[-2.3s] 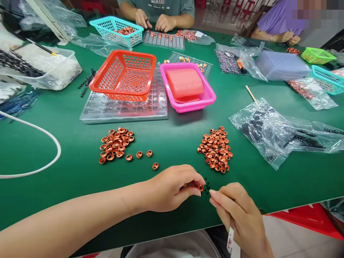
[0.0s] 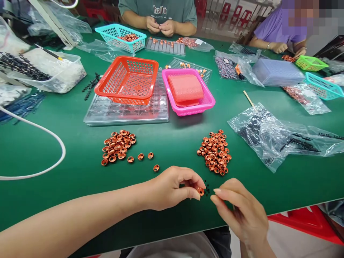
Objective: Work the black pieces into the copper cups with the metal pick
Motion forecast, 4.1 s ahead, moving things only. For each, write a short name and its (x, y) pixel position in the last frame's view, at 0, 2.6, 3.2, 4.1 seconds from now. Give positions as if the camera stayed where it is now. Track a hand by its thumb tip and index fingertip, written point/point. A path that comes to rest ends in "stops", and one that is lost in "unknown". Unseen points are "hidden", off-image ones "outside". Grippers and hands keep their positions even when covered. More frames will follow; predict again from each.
metal tweezers: (236, 226) (214, 242) (250, 218) (253, 212)
copper cup: (200, 191) hidden (169, 167) hidden
left hand: (164, 196)/(165, 194) (152, 187)/(152, 193) (124, 169)/(129, 170) (162, 168)/(162, 171)
right hand: (179, 197)/(177, 194) (162, 201)/(163, 204) (192, 193)/(193, 196) (200, 193)/(200, 192)

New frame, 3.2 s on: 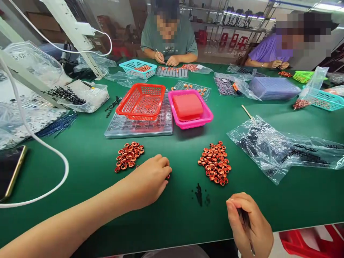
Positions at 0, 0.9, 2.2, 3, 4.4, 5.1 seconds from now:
metal tweezers: (247, 228) (251, 222) (241, 206) (240, 208) (232, 216) (227, 221)
copper cup: (168, 176) hidden hidden hidden (162, 171) (162, 171)
copper cup: hidden hidden (187, 182) (188, 184) (189, 188) (189, 192)
left hand: (127, 178)/(132, 179) (163, 177)/(163, 181) (150, 187)/(158, 183) (152, 189)/(157, 186) (156, 194)/(159, 191) (154, 196)/(165, 195)
right hand: (191, 203)/(191, 206) (199, 203)/(198, 201) (188, 204)/(186, 198) (187, 203)/(186, 202) (181, 209)/(181, 206) (174, 214)/(172, 209)

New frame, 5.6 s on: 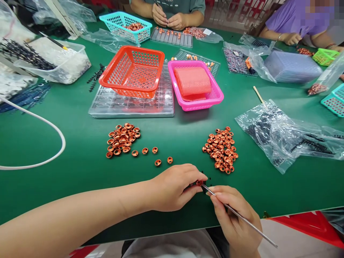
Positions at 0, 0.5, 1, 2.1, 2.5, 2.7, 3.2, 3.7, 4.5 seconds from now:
metal tweezers: (238, 214) (240, 213) (237, 215) (231, 218) (236, 219) (236, 219) (236, 219) (233, 220) (238, 217)
left hand: (163, 188)/(171, 183) (161, 185)/(166, 182) (161, 184)/(167, 181) (162, 183)/(168, 182) (162, 184)/(169, 182) (162, 184)/(168, 182) (162, 182)/(167, 183) (159, 181)/(164, 184) (162, 183)/(168, 183)

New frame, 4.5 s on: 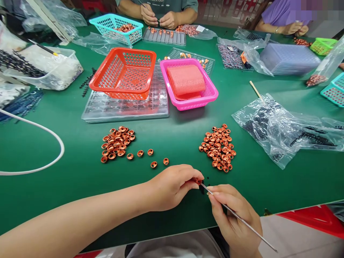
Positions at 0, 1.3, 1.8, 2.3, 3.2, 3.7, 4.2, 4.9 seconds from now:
metal tweezers: (237, 216) (233, 220) (233, 219) (232, 219) (235, 222) (248, 215) (249, 231) (223, 230)
copper cup: (199, 182) (198, 180) (198, 180) (198, 180) (201, 181) (199, 180) (200, 184) (200, 197)
left hand: (160, 183)/(165, 182) (159, 181)/(164, 183) (159, 182)/(164, 184) (159, 182)/(164, 184) (159, 181)/(166, 182) (161, 182)/(166, 180) (160, 187)/(166, 185) (161, 201)/(169, 204)
right hand: (176, 199)/(175, 197) (175, 201)/(173, 199) (175, 200)/(172, 198) (175, 201)/(172, 198) (177, 198)/(173, 197) (188, 199)/(189, 199) (190, 204)/(181, 193) (171, 211)/(160, 202)

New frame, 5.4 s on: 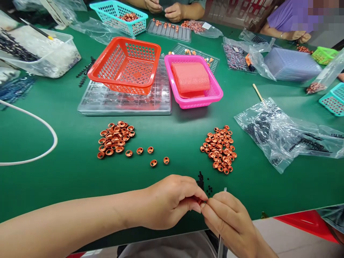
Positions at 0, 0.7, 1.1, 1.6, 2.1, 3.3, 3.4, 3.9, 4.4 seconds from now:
metal tweezers: (221, 235) (229, 233) (234, 234) (222, 233) (221, 233) (215, 231) (216, 230) (219, 232) (220, 233)
left hand: (161, 204)/(170, 209) (162, 200)/(168, 201) (168, 204)/(168, 199) (163, 203)/(170, 203) (161, 202)/(169, 203) (160, 201)/(166, 201) stops
right hand: (171, 217)/(158, 206) (172, 207)/(164, 204) (174, 204)/(169, 203) (168, 209)/(161, 204) (170, 215)/(161, 202) (165, 211)/(157, 203) (165, 210)/(157, 201) (169, 213)/(158, 202) (169, 212)/(159, 200)

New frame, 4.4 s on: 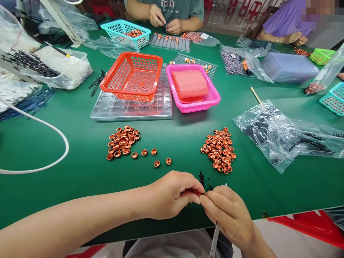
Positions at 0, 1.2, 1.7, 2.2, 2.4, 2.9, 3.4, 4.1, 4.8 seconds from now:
metal tweezers: (218, 228) (239, 224) (237, 222) (235, 221) (235, 221) (221, 223) (232, 227) (253, 231) (276, 204)
copper cup: (200, 195) (201, 191) (200, 191) (200, 192) (200, 192) (199, 192) (177, 175) (156, 157) (156, 157)
left hand: (160, 197)/(166, 200) (169, 198)/(165, 189) (166, 197)/(166, 190) (165, 197)/(166, 191) (166, 197)/(166, 191) (165, 197)/(165, 193) (116, 157)/(117, 162) (163, 157)/(170, 148) (155, 158)/(157, 159)
right hand: (170, 210)/(159, 198) (182, 193)/(178, 185) (182, 194)/(178, 187) (181, 195)/(178, 187) (181, 195)/(177, 187) (173, 202)/(166, 196) (178, 197)/(174, 194) (190, 195)/(191, 190) (210, 190)/(201, 185)

